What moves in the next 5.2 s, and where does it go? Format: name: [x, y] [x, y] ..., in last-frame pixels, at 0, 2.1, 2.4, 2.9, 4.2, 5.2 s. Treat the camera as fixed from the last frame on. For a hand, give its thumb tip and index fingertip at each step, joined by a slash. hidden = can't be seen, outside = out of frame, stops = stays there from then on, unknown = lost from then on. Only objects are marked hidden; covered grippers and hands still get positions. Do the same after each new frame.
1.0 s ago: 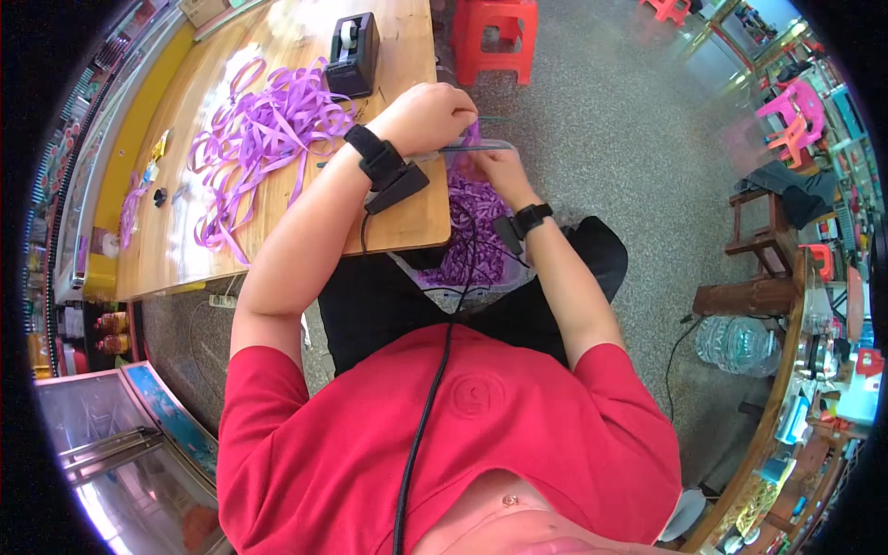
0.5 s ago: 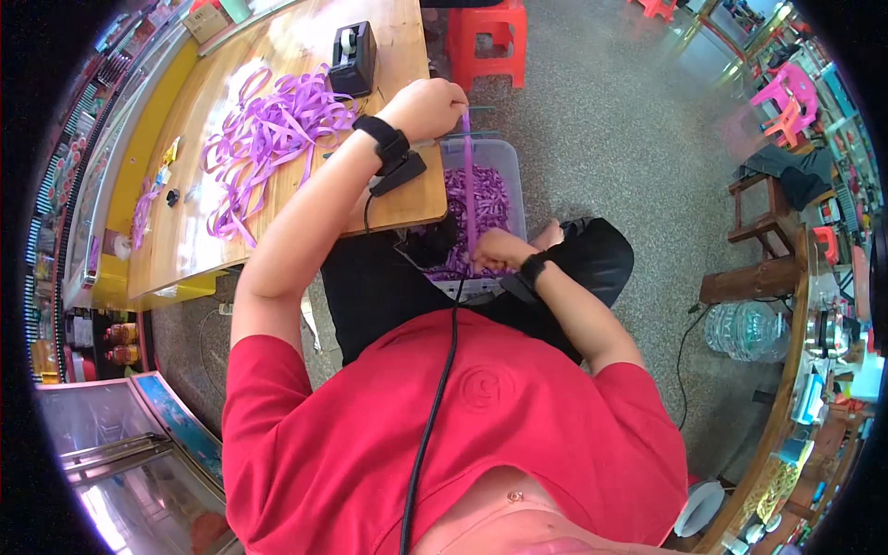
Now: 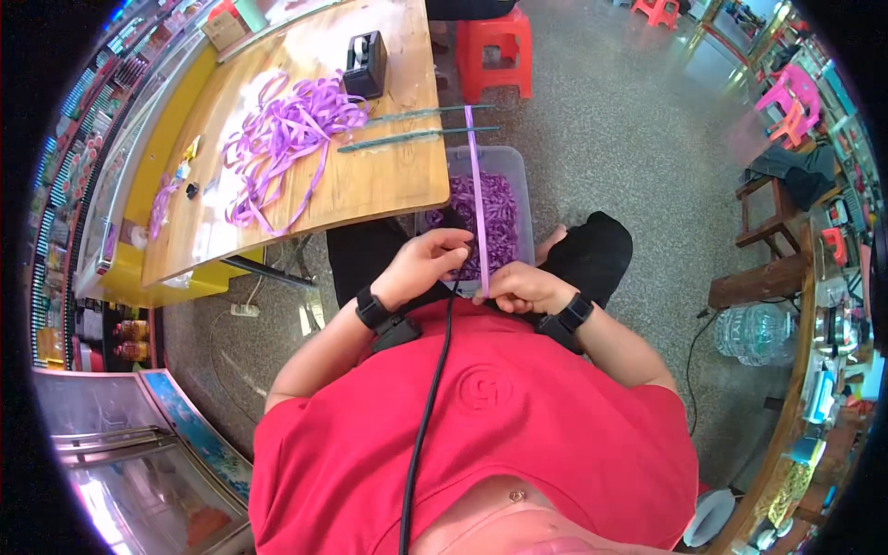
purple ribbon: [477, 198] [470, 179] [460, 73] [473, 109] [468, 161] [468, 103]
left hand: [465, 251]/[470, 241] [463, 281]/[485, 260] [423, 56]/[432, 44] [463, 103]/[456, 107] [465, 106]/[456, 107] [446, 82]/[446, 88]
right hand: [481, 292]/[479, 303] [490, 201]/[465, 186] [462, 29]/[447, 20] [462, 99]/[467, 102] [463, 228]/[456, 220] [462, 77]/[457, 72]

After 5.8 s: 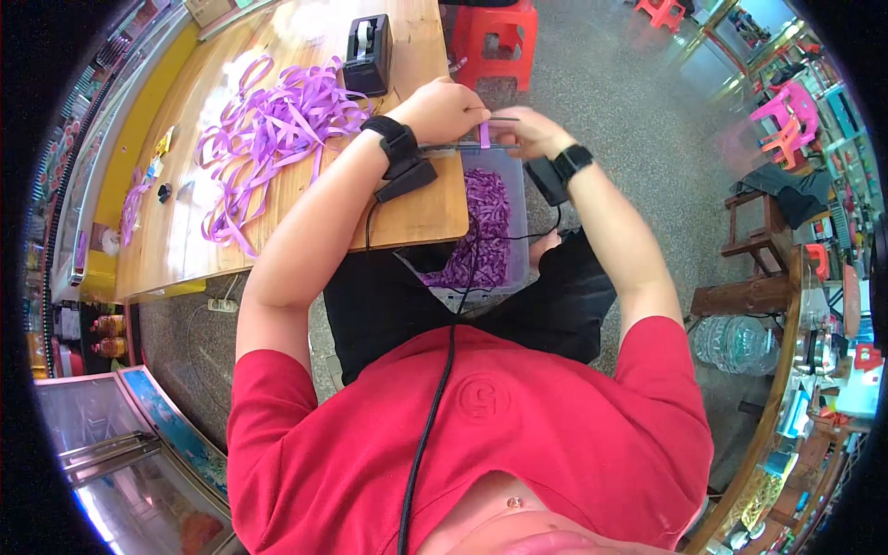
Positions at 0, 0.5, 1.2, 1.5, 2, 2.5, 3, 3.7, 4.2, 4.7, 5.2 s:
piece of clear tape: hidden hidden hidden hidden hidden [372, 32] [379, 78] [479, 118] [486, 125] hidden hidden
left hand: [485, 117]/[479, 116] [488, 113]/[478, 115] [477, 110]/[465, 114] [488, 142]/[475, 165] [496, 155]/[482, 170] [497, 160]/[489, 174] [513, 148]/[494, 170] [493, 156]/[480, 170] [494, 153]/[486, 167] [495, 148]/[487, 164] [488, 151]/[476, 167]
right hand: [487, 118]/[482, 123] [483, 151]/[472, 149] [485, 159]/[476, 164] [487, 155]/[478, 163] [389, 42]/[396, 47] [374, 40]/[384, 46] [378, 73]/[383, 82] [490, 111]/[498, 119] [492, 129]/[505, 127] [490, 119]/[494, 114] [491, 128]/[479, 125]

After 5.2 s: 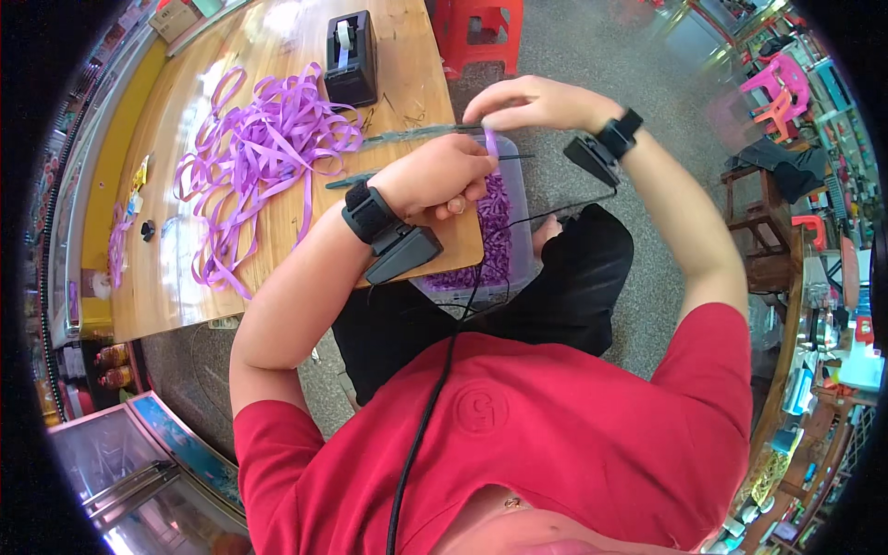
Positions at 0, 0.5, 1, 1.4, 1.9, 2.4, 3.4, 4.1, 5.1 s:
right hand: [497, 135]/[481, 129] [535, 152]/[491, 145] [633, 208]/[611, 200] [541, 177]/[514, 174] [540, 130]/[488, 130] [505, 142]/[478, 145] [485, 135]/[462, 144] [475, 136]/[462, 146] [498, 122]/[471, 138]

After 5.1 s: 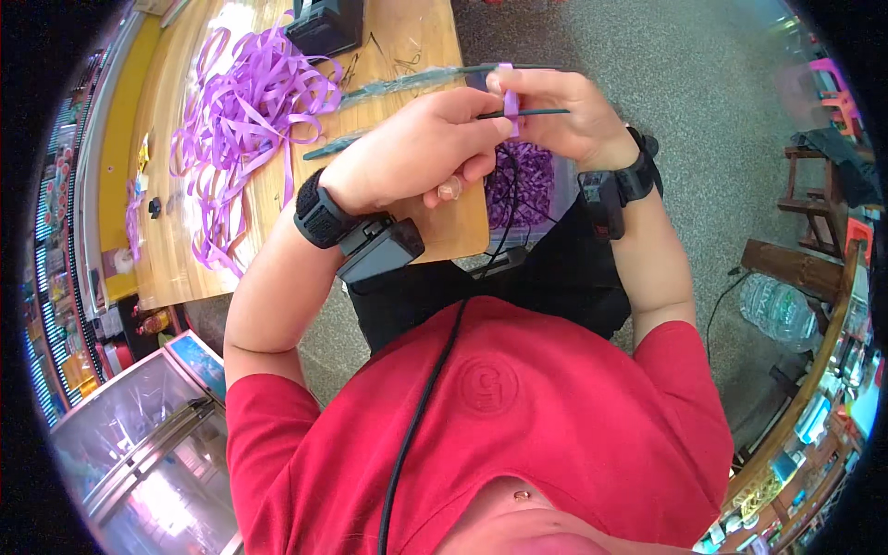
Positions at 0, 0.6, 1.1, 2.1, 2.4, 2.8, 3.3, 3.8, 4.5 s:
purple ribbon: [511, 101] [510, 100] [537, 108] hidden hidden hidden hidden hidden hidden
purple ribbon: hidden hidden hidden [229, 41] [164, 108] outside [596, 216] [627, 172] [564, 143]
left hand: [511, 130]/[507, 146] [510, 130]/[513, 140] [511, 118]/[515, 117] [230, 34]/[233, 30] [160, 8]/[199, 42] [149, 115]/[190, 124] [522, 314]/[526, 276] [599, 136]/[606, 149] [560, 145]/[556, 117]
right hand: [521, 63]/[486, 82] [525, 81]/[488, 88] [534, 75]/[523, 86] [564, 77]/[549, 47] unknown

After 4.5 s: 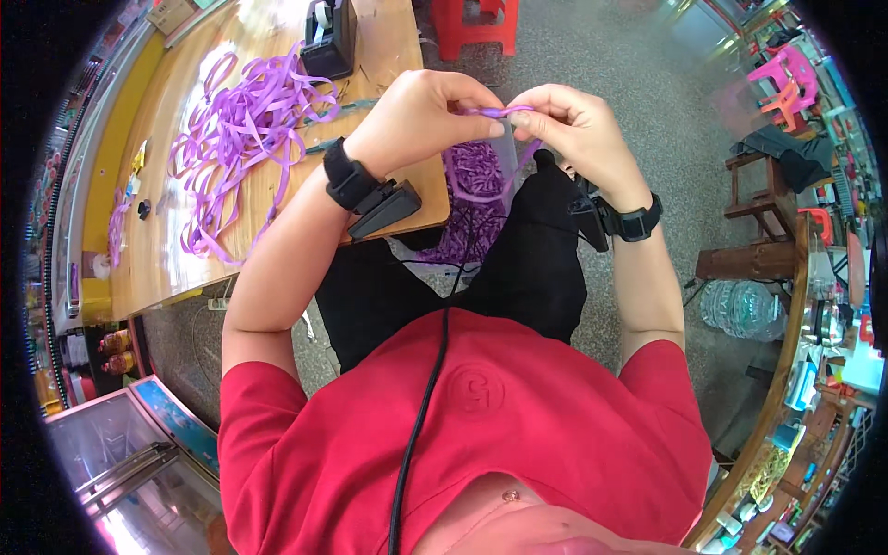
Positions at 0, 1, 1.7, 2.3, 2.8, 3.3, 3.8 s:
purple ribbon: [502, 132] [524, 135] [485, 95] [463, 115] [460, 160] [470, 185] [470, 189]
left hand: [498, 130]/[495, 115] [498, 158]/[510, 146] [455, 90]/[462, 86] [447, 95]/[463, 80] [448, 91]/[461, 80] [469, 275]/[474, 263] [481, 268]/[482, 264]
right hand: [516, 126]/[510, 106] [541, 122]/[536, 108] [492, 83]/[480, 74] [462, 144]/[456, 144] [462, 223]/[462, 229] [481, 278]/[481, 289] [477, 289]/[475, 299]

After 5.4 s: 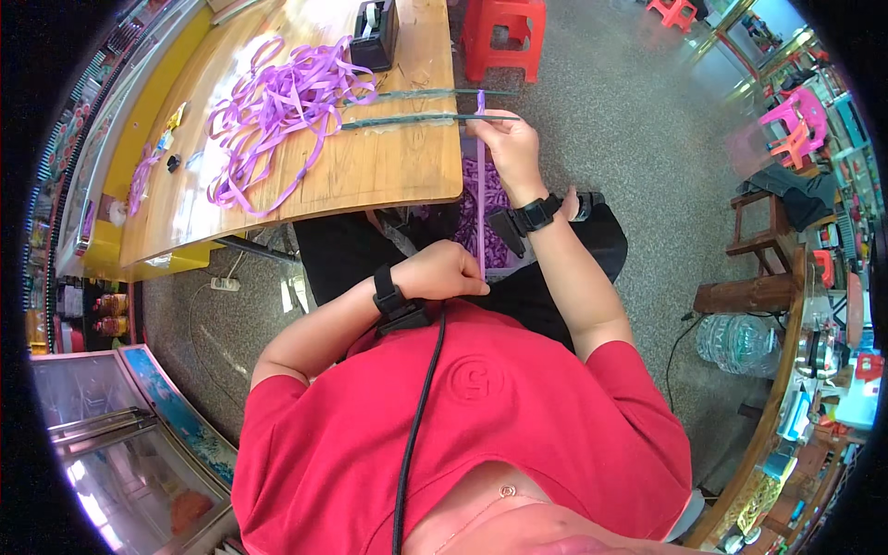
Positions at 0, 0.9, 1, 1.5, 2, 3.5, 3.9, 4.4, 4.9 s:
purple ribbon: [480, 185] [492, 180] [508, 161] [480, 85] [488, 111] [487, 150] [492, 86] [482, 86] [490, 108]
left hand: [485, 292]/[470, 287] [508, 293]/[497, 285] [509, 228]/[497, 223] [471, 49]/[471, 45] [486, 91]/[477, 89] [483, 91]/[473, 87] [483, 90]/[475, 85] [464, 56]/[466, 61] [487, 88]/[475, 87]
right hand: [476, 118]/[474, 118] [510, 197]/[487, 188] [515, 135]/[489, 123] [485, 48]/[477, 41] [483, 99]/[486, 106] [487, 215]/[480, 213] [508, 75]/[497, 54] [479, 61]/[477, 53] [488, 85]/[479, 82]

